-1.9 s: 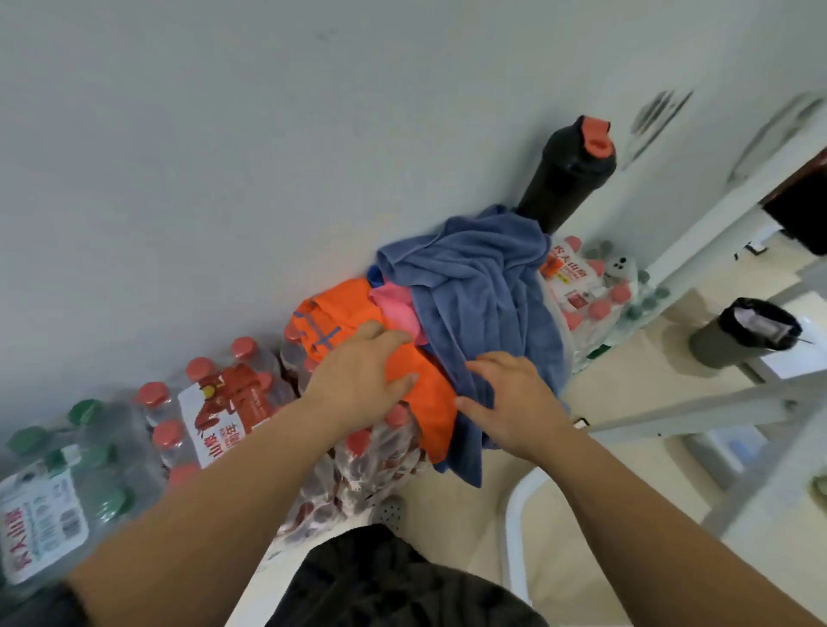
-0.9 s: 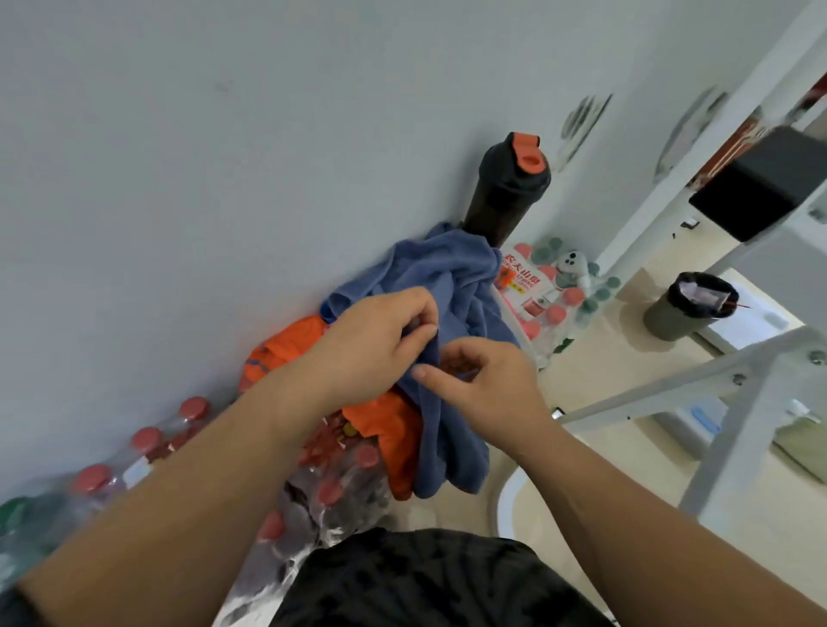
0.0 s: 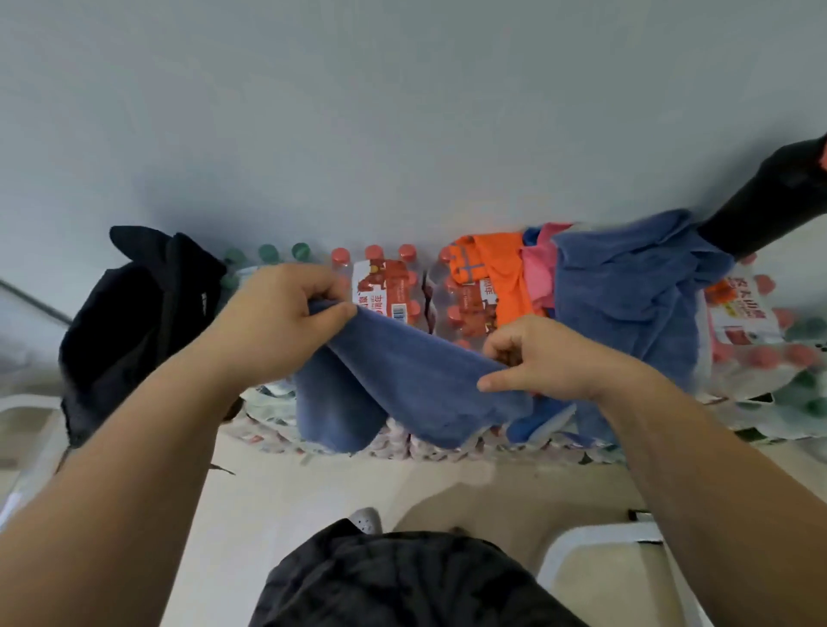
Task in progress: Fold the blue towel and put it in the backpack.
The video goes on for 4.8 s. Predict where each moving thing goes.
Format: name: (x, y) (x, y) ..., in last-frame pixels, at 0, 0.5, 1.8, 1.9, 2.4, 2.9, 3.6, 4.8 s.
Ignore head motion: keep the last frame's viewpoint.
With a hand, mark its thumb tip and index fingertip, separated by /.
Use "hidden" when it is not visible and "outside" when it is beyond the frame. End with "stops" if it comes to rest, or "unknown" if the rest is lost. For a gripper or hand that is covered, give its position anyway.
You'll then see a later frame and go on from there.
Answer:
blue towel: (407, 378) (295, 374) (417, 290) (419, 290) (426, 291) (439, 286) (353, 272) (339, 268)
left hand: (343, 306)/(337, 321) (244, 314)/(239, 328) (394, 298)/(369, 265) (399, 291)/(374, 254) (387, 284)/(371, 253) (284, 341)/(266, 317) (260, 249)/(240, 236) (204, 302)/(209, 300)
right hand: (478, 384)/(501, 381) (456, 378)/(450, 380) (444, 288)/(460, 247) (451, 291)/(471, 250) (452, 287)/(471, 247) (361, 323)/(359, 283) (271, 293)/(258, 252) (269, 221)/(264, 210)

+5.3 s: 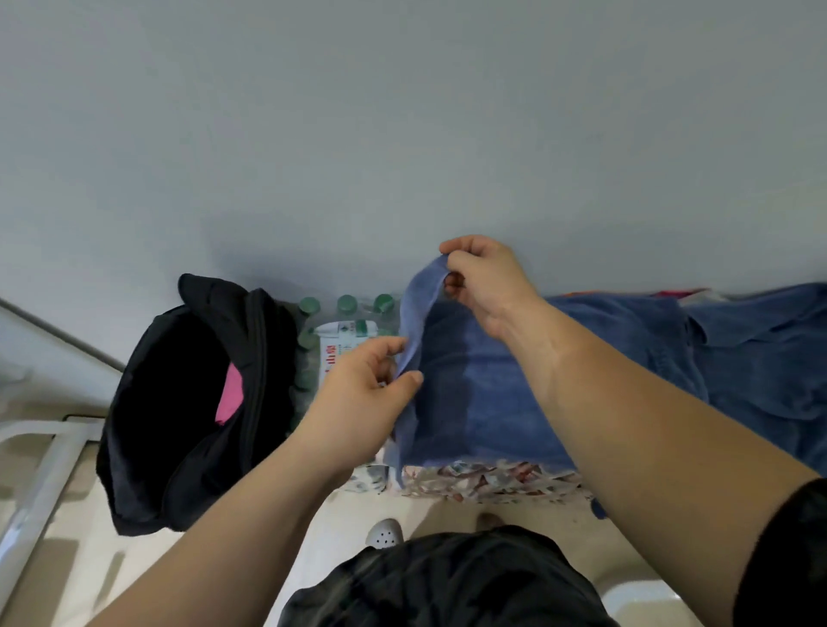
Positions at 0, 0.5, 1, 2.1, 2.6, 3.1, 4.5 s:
blue towel: (517, 394) (556, 362) (560, 371) (550, 373) (415, 374) (417, 380) (435, 375)
left hand: (415, 372)/(424, 346) (591, 414)/(570, 363) (601, 400)/(574, 378) (431, 446)/(425, 439) (294, 468)/(314, 449) (421, 432)/(403, 429) (451, 433)/(442, 445)
right hand: (451, 268)/(439, 255) (575, 296)/(561, 285) (578, 326)/(581, 296) (418, 350)/(435, 309) (299, 374)/(310, 323) (454, 363)/(464, 335) (449, 342)/(439, 310)

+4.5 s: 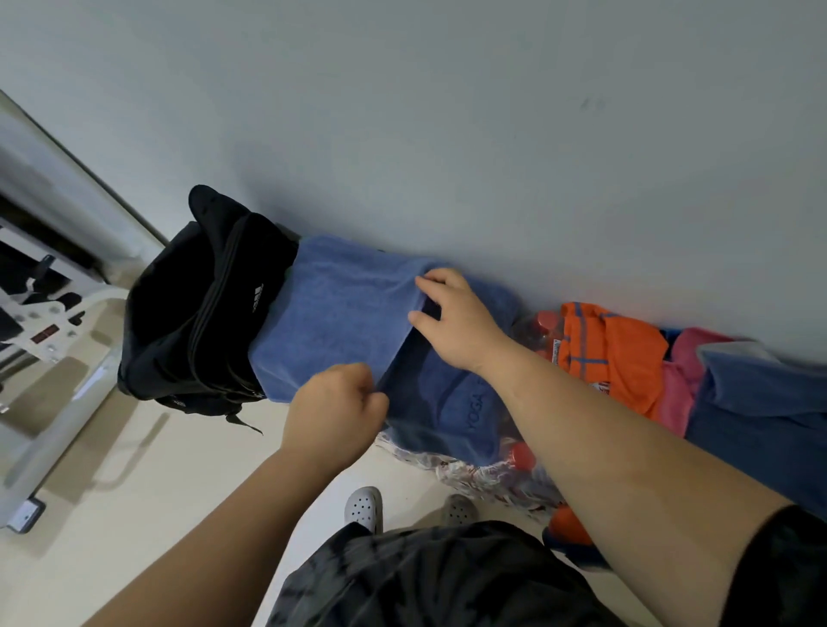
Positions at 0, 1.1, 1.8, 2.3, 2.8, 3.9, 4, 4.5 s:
blue towel: (381, 339) (415, 339) (381, 359) (382, 376) (386, 376) (361, 417) (367, 424) (425, 457)
left hand: (369, 397)/(359, 405) (441, 379)/(430, 388) (336, 397)/(313, 331) (320, 352)/(314, 330) (322, 305)/(323, 286) (288, 332)/(279, 336) (288, 336)/(275, 338) (335, 366)/(295, 379)
right hand: (411, 312)/(418, 279) (466, 350)/(483, 302) (367, 391)/(409, 337) (477, 358)/(501, 343) (477, 355)/(488, 330) (499, 429)/(488, 428) (509, 434)/(488, 434) (576, 473)/(585, 478)

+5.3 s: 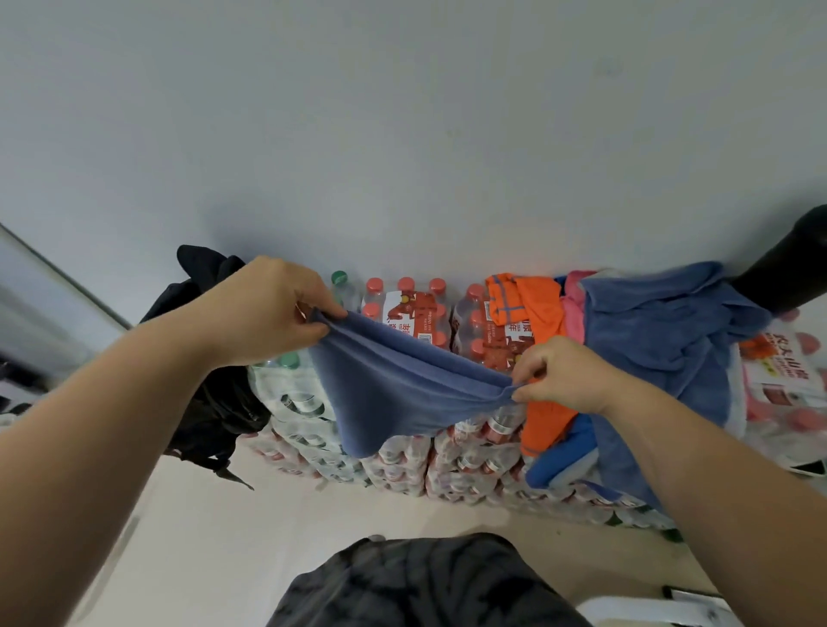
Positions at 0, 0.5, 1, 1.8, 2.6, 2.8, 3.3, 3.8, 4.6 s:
blue towel: (401, 381) (390, 361) (379, 386) (356, 328) (344, 316) (354, 326) (350, 327) (351, 331) (352, 334)
left hand: (323, 325)/(345, 319) (296, 311)/(274, 311) (268, 354)/(269, 348) (284, 264)/(282, 264) (264, 288)/(265, 302) (266, 331)/(278, 327) (277, 326)/(272, 339) (333, 343)/(310, 299) (309, 332)/(313, 305)
right hand: (514, 397)/(514, 395) (517, 366)/(518, 361) (487, 370)/(478, 367) (429, 277)/(429, 268) (441, 322)/(434, 312) (433, 358)/(424, 348) (393, 343)/(411, 345) (363, 339)/(393, 301) (338, 337)/(358, 301)

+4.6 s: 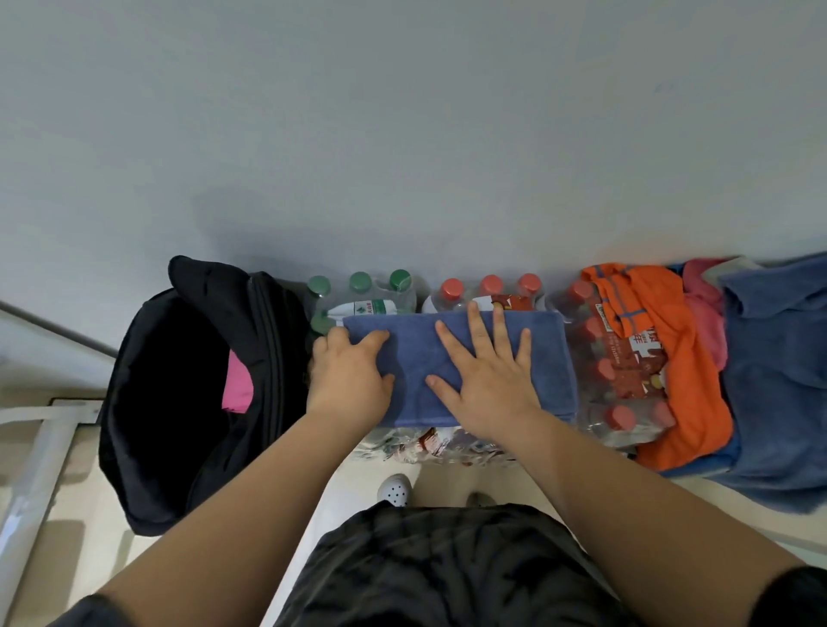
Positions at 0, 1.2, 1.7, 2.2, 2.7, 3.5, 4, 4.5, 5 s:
blue towel: (446, 366) (532, 364) (542, 364) (543, 367) (518, 372) (501, 371) (498, 314) (509, 339) (533, 336)
left hand: (387, 369)/(381, 328) (523, 339)/(535, 284) (546, 354)/(547, 318) (576, 384)/(536, 308) (502, 383)/(451, 329) (485, 373)/(474, 302) (463, 299)/(460, 287) (496, 394)/(482, 334) (518, 325)/(501, 285)
right hand: (430, 373)/(443, 319) (561, 343)/(547, 335) (571, 366)/(552, 351) (568, 352)/(555, 312) (523, 357)/(493, 333) (520, 367)/(501, 282) (524, 301)/(524, 280) (540, 398)/(524, 336) (542, 334)/(534, 290)

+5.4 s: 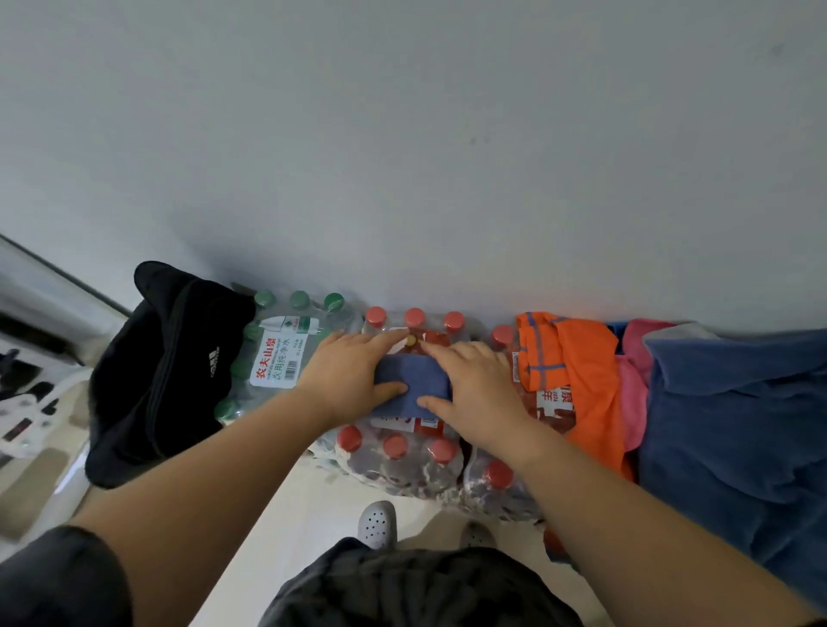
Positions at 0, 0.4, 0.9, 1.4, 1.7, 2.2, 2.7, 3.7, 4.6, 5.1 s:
blue towel: (411, 384) (359, 387) (86, 380) (129, 363) (137, 358) (195, 359) (201, 347) (40, 381) hidden hidden
black backpack: (168, 368) (168, 368) (168, 368) (207, 390) (219, 386) (223, 388) (232, 391) (219, 358) (219, 358) hidden
left hand: (404, 380)/(408, 325) (369, 388)/(368, 311) (124, 376)/(128, 352) (149, 367)/(160, 352) (140, 376)/(155, 362) (192, 364)/(208, 345) (204, 374)/(213, 345) (134, 350)/(145, 304) (631, 429)/(627, 368) (687, 362)/(682, 352)
right hand: (419, 394)/(426, 339) (391, 355)/(388, 293) (162, 329)/(174, 283) (147, 403)/(142, 320) (172, 408)/(171, 308) (169, 410)/(164, 307) (169, 411)/(173, 310) (168, 390)/(187, 323) (687, 482)/(727, 430) (733, 469)/(750, 438)

